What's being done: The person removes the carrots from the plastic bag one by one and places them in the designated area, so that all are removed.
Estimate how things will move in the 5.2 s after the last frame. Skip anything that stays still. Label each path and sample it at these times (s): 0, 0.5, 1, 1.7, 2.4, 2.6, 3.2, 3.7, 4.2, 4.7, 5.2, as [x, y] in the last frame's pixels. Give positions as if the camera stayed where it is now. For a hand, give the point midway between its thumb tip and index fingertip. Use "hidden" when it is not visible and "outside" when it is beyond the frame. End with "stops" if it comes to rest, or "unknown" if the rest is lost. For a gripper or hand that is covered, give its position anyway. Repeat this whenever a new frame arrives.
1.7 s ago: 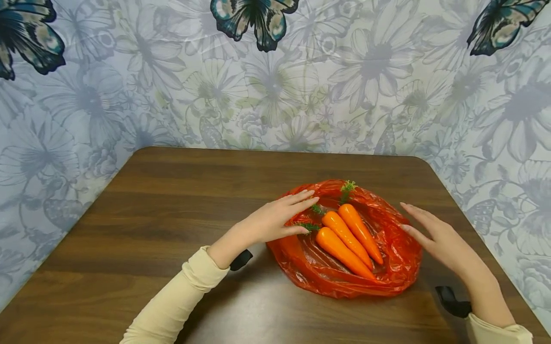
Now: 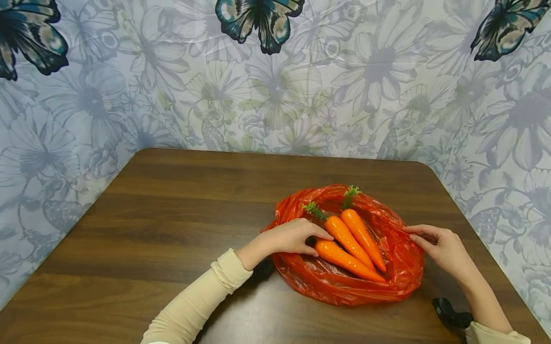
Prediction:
orange carrot with green top: [343, 259] [346, 253] [325, 215] [258, 174] [245, 196] stops
left hand: [327, 250] [327, 245] [303, 213] [242, 184] [229, 199] [228, 200] [230, 200] [237, 198] [286, 196] [338, 223] [336, 225]

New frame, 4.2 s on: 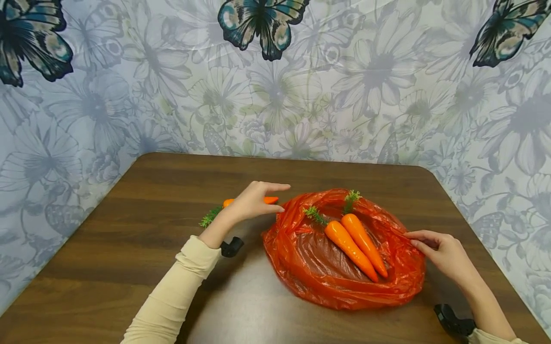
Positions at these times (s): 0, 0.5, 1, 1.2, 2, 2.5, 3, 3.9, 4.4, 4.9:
orange carrot with green top: [350, 247] [350, 247] [349, 246] [348, 247] [352, 245] [354, 236] [347, 221] [281, 182] [243, 177] [235, 185]
left hand: [287, 201] [339, 227] [337, 229] [337, 230] [335, 233] [334, 228] [326, 218] [265, 187] [229, 181] [220, 188]

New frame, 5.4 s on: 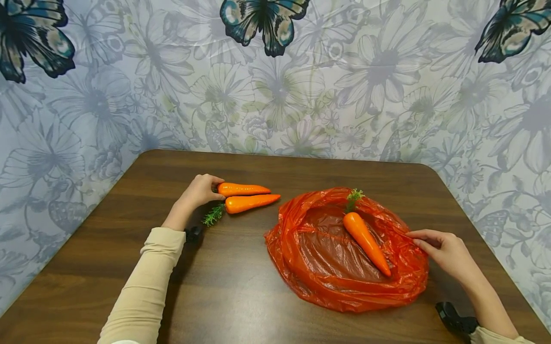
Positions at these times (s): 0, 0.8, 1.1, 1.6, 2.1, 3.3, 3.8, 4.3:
left hand: [222, 190] [216, 188] [226, 181] [296, 177] [356, 205] [354, 226] [352, 230] [350, 225]

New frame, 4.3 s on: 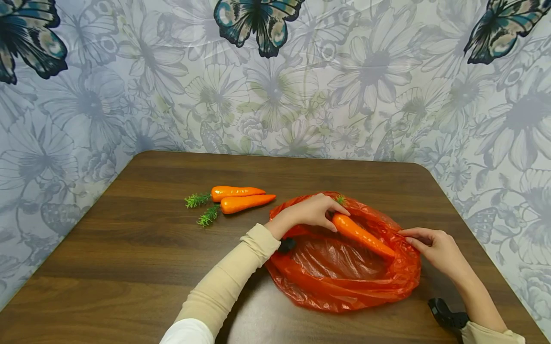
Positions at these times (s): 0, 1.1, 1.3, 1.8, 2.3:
orange carrot with green top: [359, 234] [268, 174] [248, 172] [225, 178] [225, 182]
left hand: [345, 224] [252, 176] [232, 174] [210, 178] [209, 183]

